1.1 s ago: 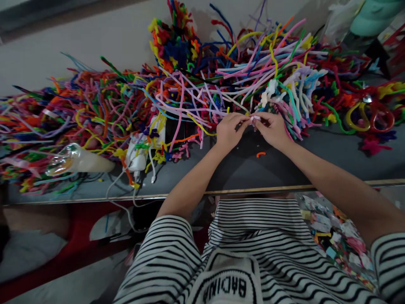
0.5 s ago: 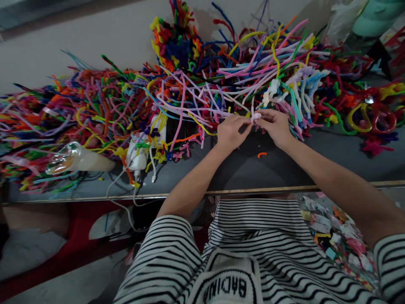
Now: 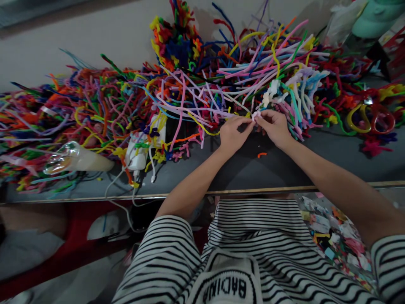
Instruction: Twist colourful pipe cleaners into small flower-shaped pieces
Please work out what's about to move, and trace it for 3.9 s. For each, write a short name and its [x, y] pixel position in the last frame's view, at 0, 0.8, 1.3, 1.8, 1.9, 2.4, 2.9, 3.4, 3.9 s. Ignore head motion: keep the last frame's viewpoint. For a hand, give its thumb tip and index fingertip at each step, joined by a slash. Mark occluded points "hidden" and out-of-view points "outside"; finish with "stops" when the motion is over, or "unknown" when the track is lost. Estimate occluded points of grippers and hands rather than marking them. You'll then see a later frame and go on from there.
right hand: [253, 117]/[255, 121] [253, 116]/[254, 121] [251, 121]/[252, 121] [251, 120]/[251, 119] [250, 119]/[250, 120] [253, 119]/[247, 117] [250, 121]/[247, 120] [249, 122]/[249, 124] [256, 112]/[254, 124]

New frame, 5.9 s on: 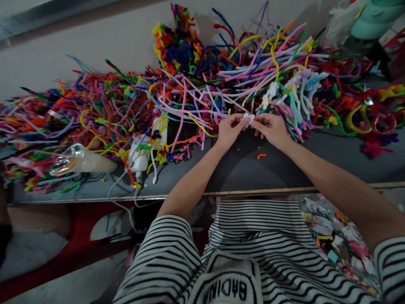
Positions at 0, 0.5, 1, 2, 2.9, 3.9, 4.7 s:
left hand: [249, 117]/[247, 117] [251, 119]/[249, 124] [251, 116]/[250, 120] [243, 124]/[250, 108] [253, 123]/[251, 121] [252, 125]/[252, 125] [254, 130]/[253, 126]
right hand: [248, 122]/[250, 122] [247, 127]/[251, 113] [255, 119]/[253, 110] [252, 119]/[252, 120] [248, 122]/[252, 122] [252, 119]/[250, 118] [250, 120]/[249, 124]

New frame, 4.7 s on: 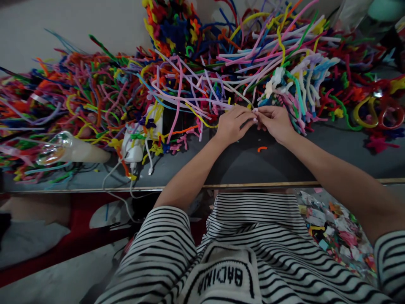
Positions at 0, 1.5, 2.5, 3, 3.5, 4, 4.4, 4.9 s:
left hand: [255, 121]/[255, 118] [248, 112]/[250, 103] [246, 104]/[250, 109] [251, 106]/[249, 110] [252, 108]/[250, 114] [251, 109]/[250, 112] [254, 110]/[253, 117] [255, 108]/[253, 116]

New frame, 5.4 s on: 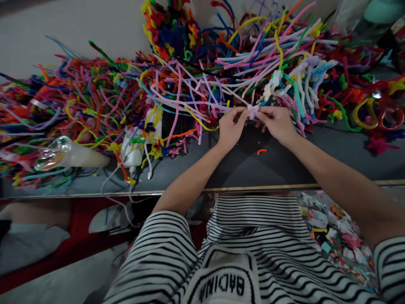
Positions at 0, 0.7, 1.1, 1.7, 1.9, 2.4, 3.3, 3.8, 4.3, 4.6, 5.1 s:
lilac pipe cleaner flower: [252, 111] [250, 114] [251, 115] [251, 112] [258, 125] [259, 128] [259, 128] [245, 133] [243, 130] stops
left hand: [249, 109]/[249, 111] [251, 110]/[248, 114] [252, 109]/[250, 117] [242, 105]/[246, 105] [240, 101]/[241, 100] [243, 109]/[245, 105] [235, 100]/[231, 101] [237, 100]/[229, 105] [232, 102]/[229, 103] [240, 108]/[241, 104] [238, 87]/[236, 92]
right hand: [251, 112]/[252, 117] [248, 117]/[252, 123] [251, 113]/[255, 120] [251, 113]/[255, 112] [255, 114]/[256, 117] [253, 119]/[255, 111] [260, 131]/[255, 122] [243, 134]/[244, 134] [247, 129]/[248, 119] [247, 129]/[255, 126] [245, 128]/[249, 128]

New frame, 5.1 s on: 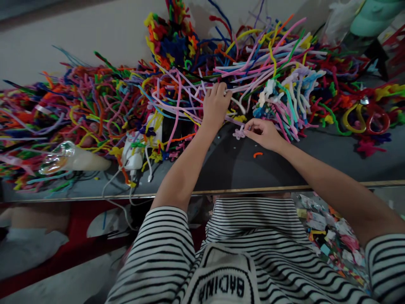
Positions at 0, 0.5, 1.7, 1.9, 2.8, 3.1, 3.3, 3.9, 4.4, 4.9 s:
white pipe cleaner: [232, 100] [188, 32] [257, 115] [265, 112] [264, 104] [271, 103] [268, 101] [250, 118] [245, 112] [245, 113]
left hand: [235, 94]/[233, 98] [203, 44]/[206, 45] [253, 124]/[248, 123] [262, 122]/[262, 126] [262, 126]/[262, 138] [260, 123]/[266, 130] [257, 122]/[261, 121] [252, 114]/[254, 116] [247, 109]/[255, 115] [248, 112]/[253, 116]
right hand: [242, 133]/[245, 133] [241, 133]/[245, 134] [258, 113]/[254, 124] [268, 107]/[262, 118] [268, 101]/[263, 112] [276, 99]/[269, 115] [271, 102]/[262, 112] [250, 121]/[255, 133] [251, 116]/[254, 126] [250, 120]/[252, 128]

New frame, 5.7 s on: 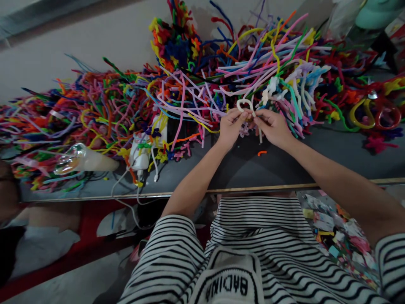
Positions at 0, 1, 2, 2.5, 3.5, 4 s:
white pipe cleaner: [250, 106] [252, 107] [252, 115] [252, 118] [249, 128] [249, 127]
left hand: [249, 111]/[250, 113] [248, 109]/[251, 116] [257, 118]/[248, 120] [256, 119]/[249, 123] [244, 110]/[239, 111] [249, 110]/[248, 108]
right hand: [253, 118]/[246, 119] [251, 119]/[252, 124] [251, 122]/[251, 123] [251, 127]/[248, 127] [245, 129]/[246, 133] [245, 128]/[246, 132]

